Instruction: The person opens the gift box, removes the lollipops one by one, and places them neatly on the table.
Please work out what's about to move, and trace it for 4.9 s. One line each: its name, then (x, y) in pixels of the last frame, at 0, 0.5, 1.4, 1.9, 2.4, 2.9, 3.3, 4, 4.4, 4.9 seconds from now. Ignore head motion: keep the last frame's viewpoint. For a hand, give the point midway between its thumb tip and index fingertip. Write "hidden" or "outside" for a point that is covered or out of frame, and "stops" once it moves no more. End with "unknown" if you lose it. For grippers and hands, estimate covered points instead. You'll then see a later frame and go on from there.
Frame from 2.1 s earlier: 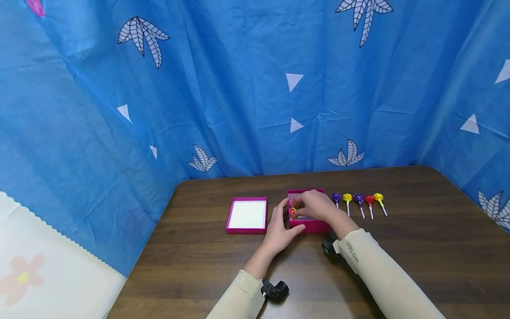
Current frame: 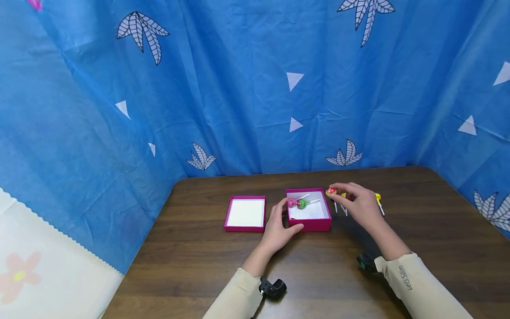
yellow lollipop with red label: (331, 193) (355, 202) (377, 220) (383, 226) stops
right hand: (332, 191) (356, 199) (380, 217) (385, 223) (386, 222) (386, 222) (388, 221) (394, 216) (385, 203) (329, 197)

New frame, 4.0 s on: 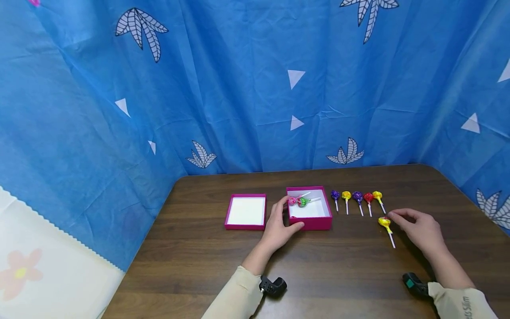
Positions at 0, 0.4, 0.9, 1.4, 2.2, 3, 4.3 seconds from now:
red lollipop: hidden hidden hidden hidden hidden (293, 216) (299, 199)
right hand: (395, 215) (386, 201) (330, 196) (305, 204) (297, 221) (295, 220) (301, 199)

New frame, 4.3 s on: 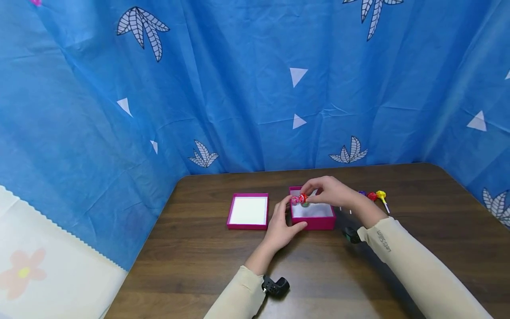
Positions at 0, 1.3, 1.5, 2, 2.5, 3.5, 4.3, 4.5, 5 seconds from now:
red lollipop: (302, 198) (349, 207) (359, 211) (372, 219) (376, 220) stops
right hand: (304, 198) (349, 205) (358, 209) (372, 215) (377, 217) (375, 219) (378, 214) (380, 211) (364, 198)

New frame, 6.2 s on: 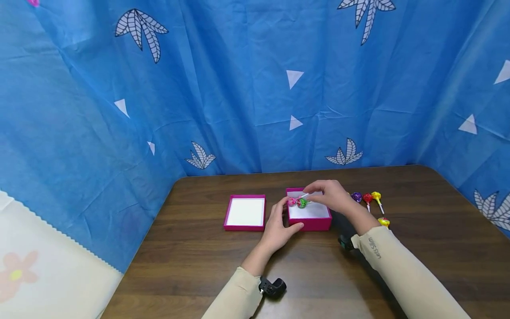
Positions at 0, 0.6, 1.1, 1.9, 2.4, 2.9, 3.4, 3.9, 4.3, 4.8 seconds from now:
green lollipop: (303, 203) (303, 203) (301, 202) (300, 202) (298, 198) (304, 191) (320, 187) (341, 197) (348, 208) (352, 216)
right hand: (306, 197) (301, 202) (299, 206) (298, 206) (298, 197) (306, 189) (322, 182) (341, 191) (349, 204) (352, 212)

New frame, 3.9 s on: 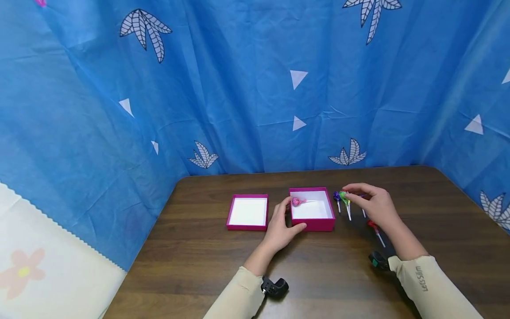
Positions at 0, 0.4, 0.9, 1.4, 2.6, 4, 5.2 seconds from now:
green lollipop: (344, 198) (351, 209) (355, 217) (357, 221) stops
right hand: (345, 192) (353, 204) (355, 213) (357, 218) (358, 218) (333, 190) (300, 199)

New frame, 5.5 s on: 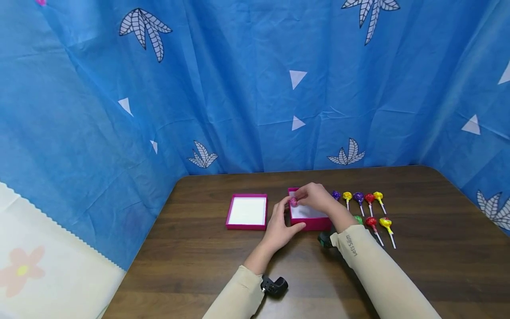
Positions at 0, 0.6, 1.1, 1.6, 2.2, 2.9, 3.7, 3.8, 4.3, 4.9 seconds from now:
pink lollipop: (294, 202) (293, 205) (294, 205) (294, 203) (298, 192) (321, 188) (363, 199) (370, 200) (394, 210) (399, 219)
right hand: (296, 201) (293, 205) (292, 206) (293, 204) (296, 194) (321, 186) (365, 197) (371, 198) (394, 207) (401, 215)

